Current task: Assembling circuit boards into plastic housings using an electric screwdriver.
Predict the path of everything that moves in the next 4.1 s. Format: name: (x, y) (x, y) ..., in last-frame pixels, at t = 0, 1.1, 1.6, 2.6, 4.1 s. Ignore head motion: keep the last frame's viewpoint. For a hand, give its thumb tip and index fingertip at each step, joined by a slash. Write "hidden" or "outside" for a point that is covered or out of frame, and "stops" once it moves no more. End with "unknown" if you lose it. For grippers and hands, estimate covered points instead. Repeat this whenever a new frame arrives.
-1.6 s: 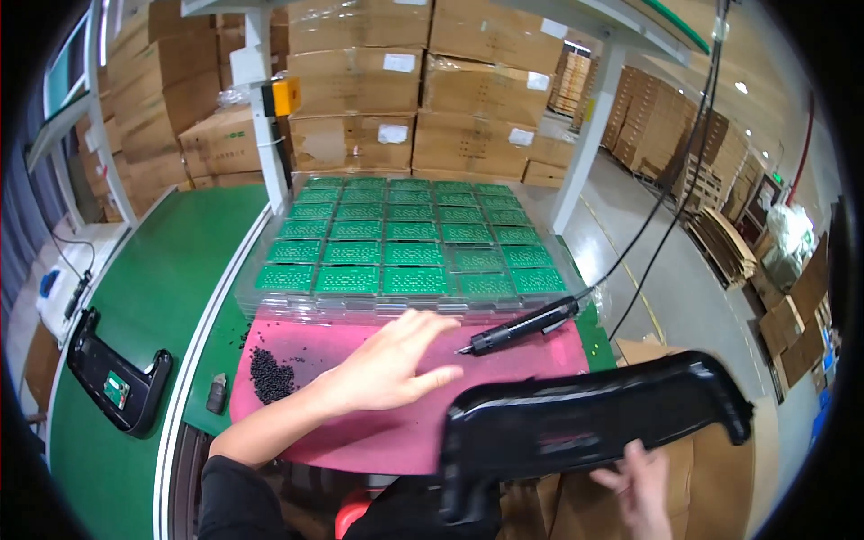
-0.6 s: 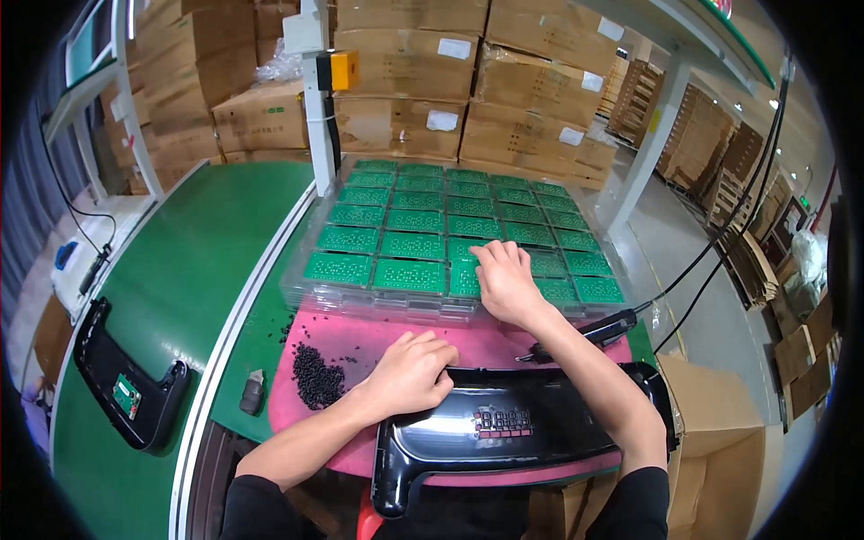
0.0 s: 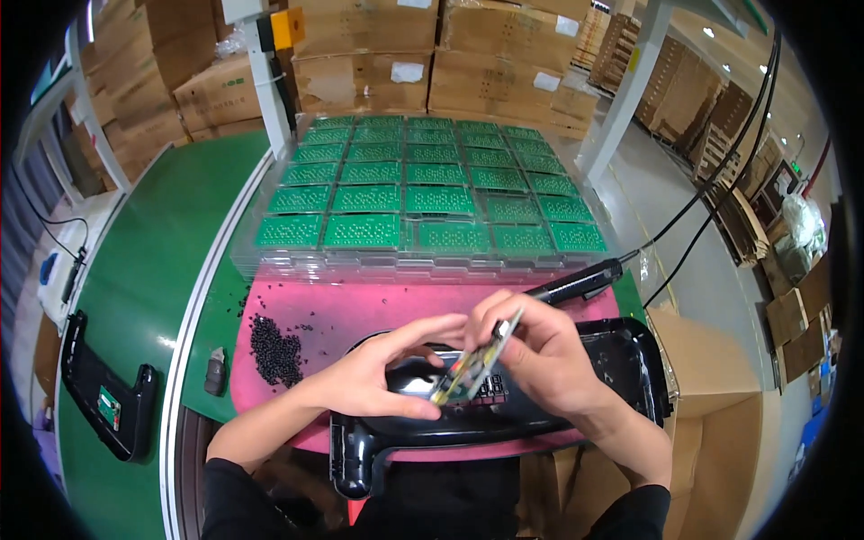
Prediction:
green circuit board: (478, 360) (478, 407) (473, 383) stops
black electric screwdriver: (574, 285) (574, 285) (574, 285) (574, 285) (552, 330)
left hand: (437, 420)/(458, 319) (428, 431)/(435, 383) (431, 415)/(436, 368) (438, 415)/(438, 364) (425, 373)/(428, 362)
right hand: (487, 345)/(472, 334) (516, 442)/(521, 386) (510, 412)/(510, 360) (519, 412)/(518, 358) (642, 304)/(593, 254)

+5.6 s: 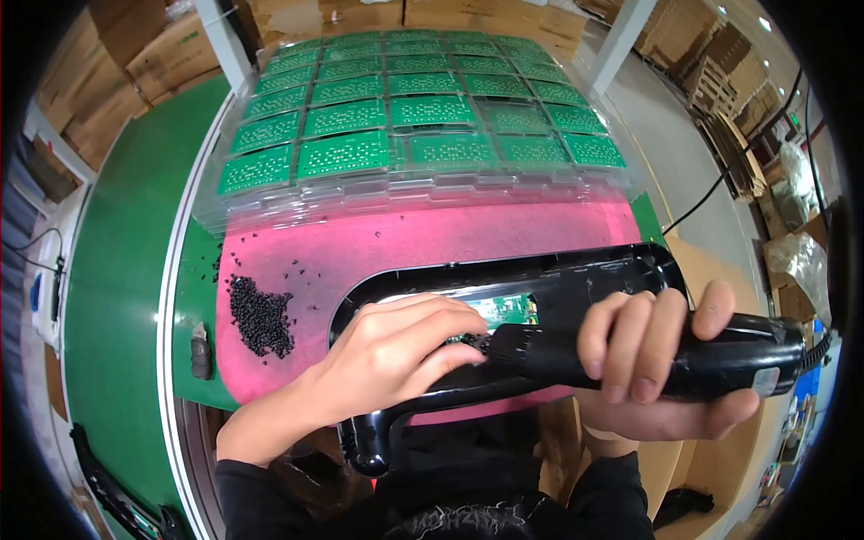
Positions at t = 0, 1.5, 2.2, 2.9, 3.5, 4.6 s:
black electric screwdriver: (641, 356) (643, 309) (629, 351) (581, 277) (570, 282) (576, 318)
left hand: (471, 350)/(475, 326) (461, 353)/(463, 338) (458, 344)/(466, 328) (437, 291)/(417, 300) (438, 321)/(429, 311) (458, 317)/(433, 320)
right hand: (757, 417)/(714, 317) (719, 339)/(647, 273) (719, 456)/(653, 321) (599, 301)/(531, 250) (570, 322)/(522, 251) (573, 379)/(520, 306)

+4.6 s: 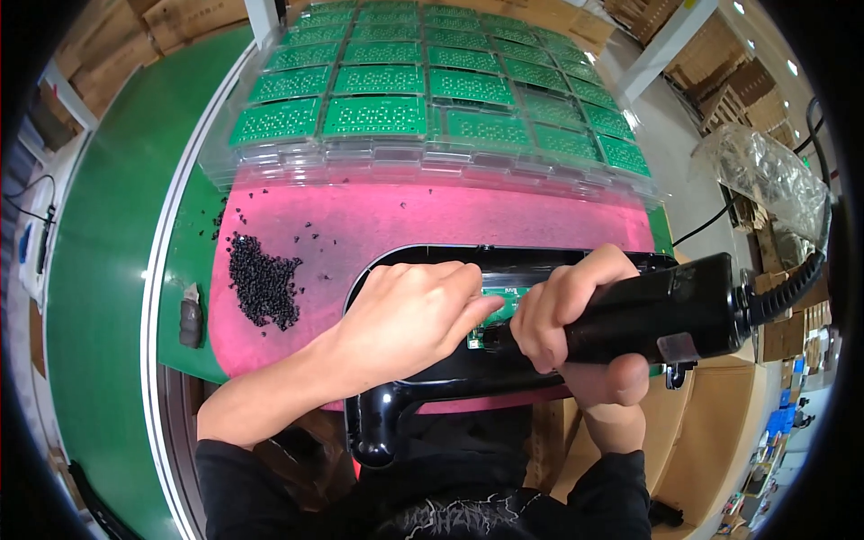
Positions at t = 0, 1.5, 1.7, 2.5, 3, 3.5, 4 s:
green circuit board: (502, 313) (502, 313) (502, 313) (502, 313) (502, 313) (502, 313) (516, 332)
black electric screwdriver: (621, 317) (679, 311) (680, 313) (682, 318) (673, 333) (669, 324) (644, 223)
left hand: (482, 303)/(456, 303) (466, 349)/(477, 285) (455, 323)/(463, 288) (471, 325)/(489, 277) (481, 330)/(493, 276) (454, 275)/(468, 236) (438, 277)/(443, 254)
right hand: (650, 377)/(573, 300) (720, 325)/(661, 277) (724, 328)/(660, 280) (712, 330)/(654, 280) (683, 411)/(639, 313) (696, 380)/(639, 298) (705, 248)/(681, 226)

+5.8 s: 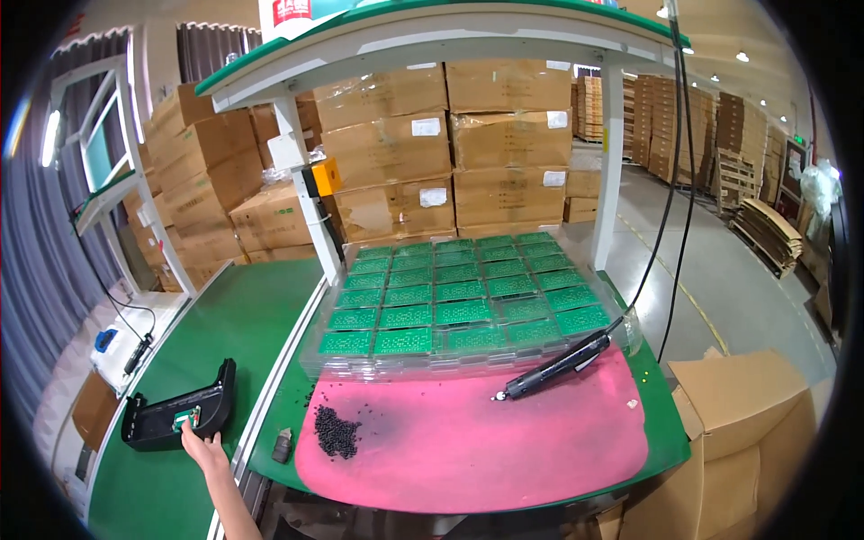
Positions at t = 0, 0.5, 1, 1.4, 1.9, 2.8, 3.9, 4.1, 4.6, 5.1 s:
black plastic housing: (182, 416) (207, 444) stops
green circuit board: (186, 420) (212, 446) stops
black plastic housing: hidden hidden hidden hidden outside (508, 470) (512, 455) stops
green circuit board: (583, 320) (583, 320) (583, 320) (583, 320) (583, 320) (583, 320) (500, 381) (476, 437) (489, 434) (490, 471)
left hand: (184, 419)/(186, 416) (330, 403)/(287, 355) (377, 417)/(371, 366) (422, 383)/(427, 328) (378, 402)/(372, 337) (435, 442)/(443, 428) (450, 451)/(464, 381) (436, 471)/(474, 414) (448, 466)/(465, 411) (450, 488)/(471, 445)

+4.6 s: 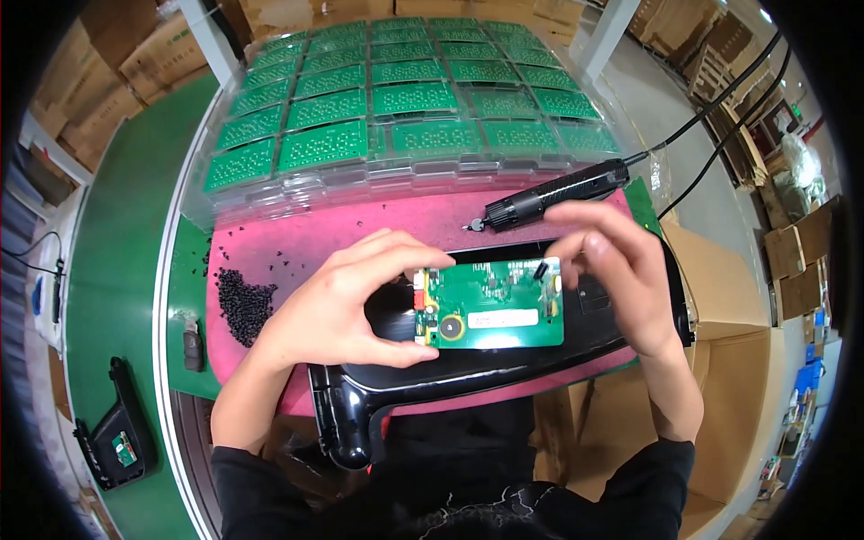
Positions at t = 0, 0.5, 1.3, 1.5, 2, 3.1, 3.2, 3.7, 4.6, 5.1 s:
black electric screwdriver: (553, 194) (553, 194) (553, 194) (553, 194) (553, 194) (525, 139) (525, 140) (610, 308) (647, 321) (618, 257)
green circuit board: (489, 305) (481, 353) (471, 315) stops
left hand: (428, 358)/(448, 265) (428, 381)/(454, 315) (427, 357)/(433, 293) (428, 358)/(434, 295) (434, 356)/(426, 291) (287, 250)/(287, 248) (301, 235)/(298, 232) (442, 326)/(437, 310) (427, 307)/(424, 296) (440, 342)/(440, 327)
right hand: (563, 258)/(546, 223) (534, 386)/(532, 327) (519, 340)/(517, 281) (518, 343)/(518, 283) (524, 343)/(525, 276) (514, 111)/(515, 88) (528, 109)/(514, 92) (787, 347)/(691, 273) (744, 417)/(646, 301) (668, 278)/(576, 231)

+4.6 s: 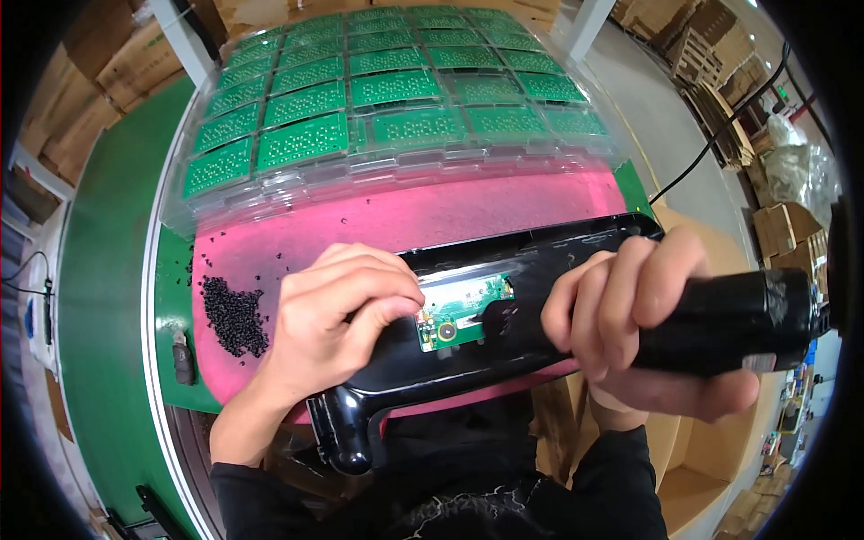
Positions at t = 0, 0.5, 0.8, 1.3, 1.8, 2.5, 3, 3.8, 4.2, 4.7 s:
black electric screwdriver: (655, 321) (613, 247) (606, 229) (604, 333) (557, 347) (509, 252) (534, 281) (540, 332) (498, 339) (534, 365)
left hand: (417, 308)/(412, 298) (432, 342)/(431, 327) (424, 341)/(427, 327) (434, 338)/(434, 317) (434, 333)/(422, 315) (408, 301)/(391, 291) (427, 319)/(413, 306) (416, 294)/(413, 283) (418, 297)/(413, 283) (436, 340)/(428, 322)
right hand: (753, 413)/(651, 298) (672, 272)/(569, 222) (629, 252)/(553, 212) (770, 367)/(684, 294) (745, 442)/(662, 315) (538, 290)/(461, 230) (715, 289)/(557, 225) (642, 379)/(530, 298) (524, 433)/(462, 314) (719, 434)/(605, 315)

